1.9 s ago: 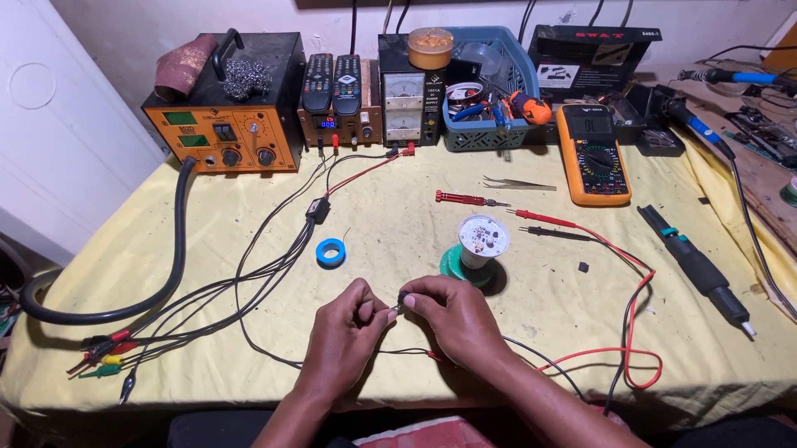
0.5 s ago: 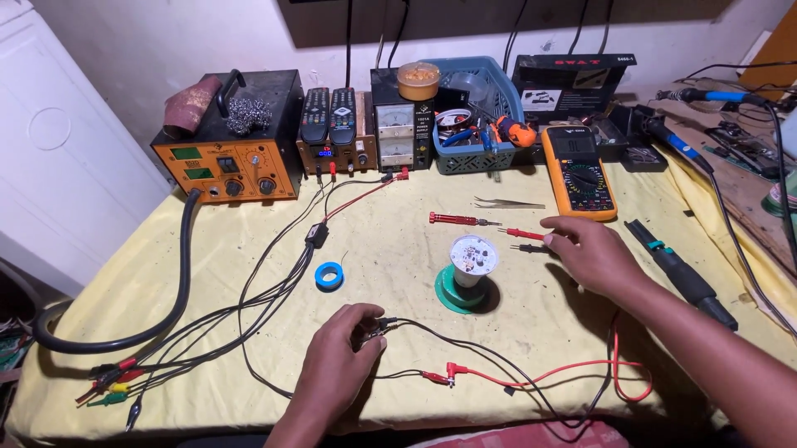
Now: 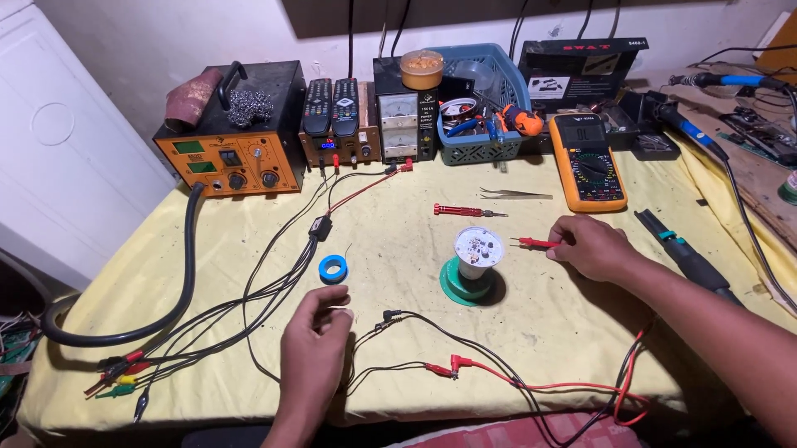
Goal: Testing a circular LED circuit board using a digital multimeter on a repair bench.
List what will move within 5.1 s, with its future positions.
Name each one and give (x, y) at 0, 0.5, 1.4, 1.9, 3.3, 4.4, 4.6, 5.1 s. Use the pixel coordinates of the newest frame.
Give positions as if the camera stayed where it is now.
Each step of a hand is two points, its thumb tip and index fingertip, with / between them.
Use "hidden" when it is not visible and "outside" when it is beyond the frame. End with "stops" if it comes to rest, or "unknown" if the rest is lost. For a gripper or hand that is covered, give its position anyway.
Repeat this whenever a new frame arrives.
red multimeter probe with lead: (543, 244) (590, 234) (568, 271) (585, 259) (579, 265) (663, 245) (629, 252) (573, 265)
black multimeter probe with lead: (563, 241) (585, 241) (535, 316) (533, 316) (603, 307) (556, 260) (592, 264) (607, 276)
left hand: (344, 313)/(350, 294) (479, 309)/(487, 291) (528, 271)/(540, 263) (525, 272)/(534, 266) (576, 243)/(589, 252) (566, 250)/(568, 242) (586, 249)/(606, 256) (604, 257)/(615, 271)
right hand: (547, 250)/(556, 251) (591, 252)/(587, 260) (584, 287)/(563, 271) (589, 280)/(579, 261) (604, 285)/(595, 299) (668, 285)/(663, 255) (629, 295)/(626, 267) (621, 277)/(616, 274)

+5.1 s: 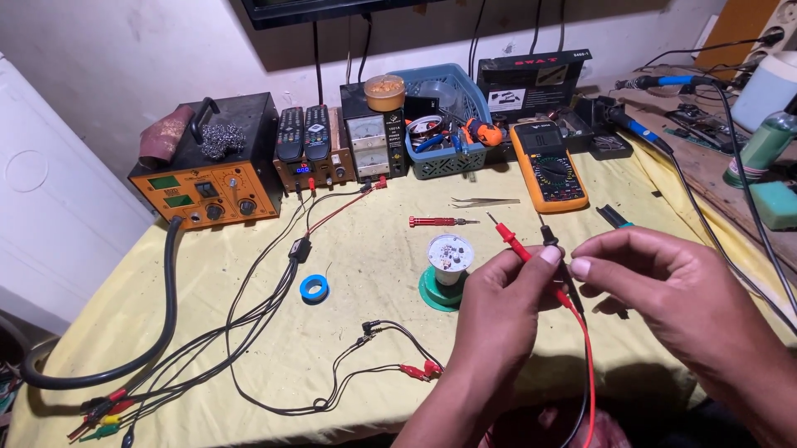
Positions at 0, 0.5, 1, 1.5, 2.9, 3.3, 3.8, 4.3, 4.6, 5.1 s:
red multimeter probe with lead: (529, 259) (530, 263) (514, 236) (551, 271) (534, 211) (495, 237) stops
black multimeter probe with lead: (560, 265) (565, 267) (642, 241) (564, 283) (394, 224) (410, 236) stops
left hand: (554, 248)/(568, 260) (560, 259)/(574, 267) (550, 233)/(552, 244) (537, 273)/(565, 291) (415, 218)/(412, 218) (429, 236)/(432, 228) (431, 235)/(436, 227) stops
right hand: (574, 266)/(570, 263) (566, 283)/(569, 277) (650, 256)/(619, 242) (562, 305)/(557, 296) (508, 194)/(519, 204) (468, 228)/(462, 223) (470, 234)/(461, 228) stops

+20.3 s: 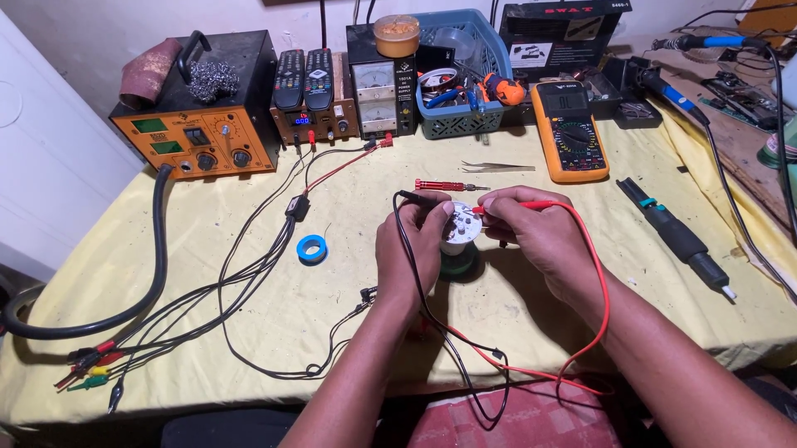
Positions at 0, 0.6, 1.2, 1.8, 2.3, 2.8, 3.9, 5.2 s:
black multimeter probe with lead: (422, 200) (425, 198) (427, 196) (424, 194) (426, 194) (427, 191) (413, 185) (405, 194)
left hand: (448, 207)/(453, 199) (449, 211)/(456, 203) (450, 208)/(456, 201) (445, 205)/(451, 199) (446, 207)/(451, 200) (450, 205)/(456, 200) (441, 194)/(446, 189) (425, 202)/(433, 201)
right hand: (484, 209)/(477, 205) (487, 207)/(481, 204) (489, 209)/(484, 207) (484, 204)/(479, 203) (486, 205)/(481, 205) (486, 207)/(481, 205) (486, 187)/(472, 188) (479, 186)/(465, 185)

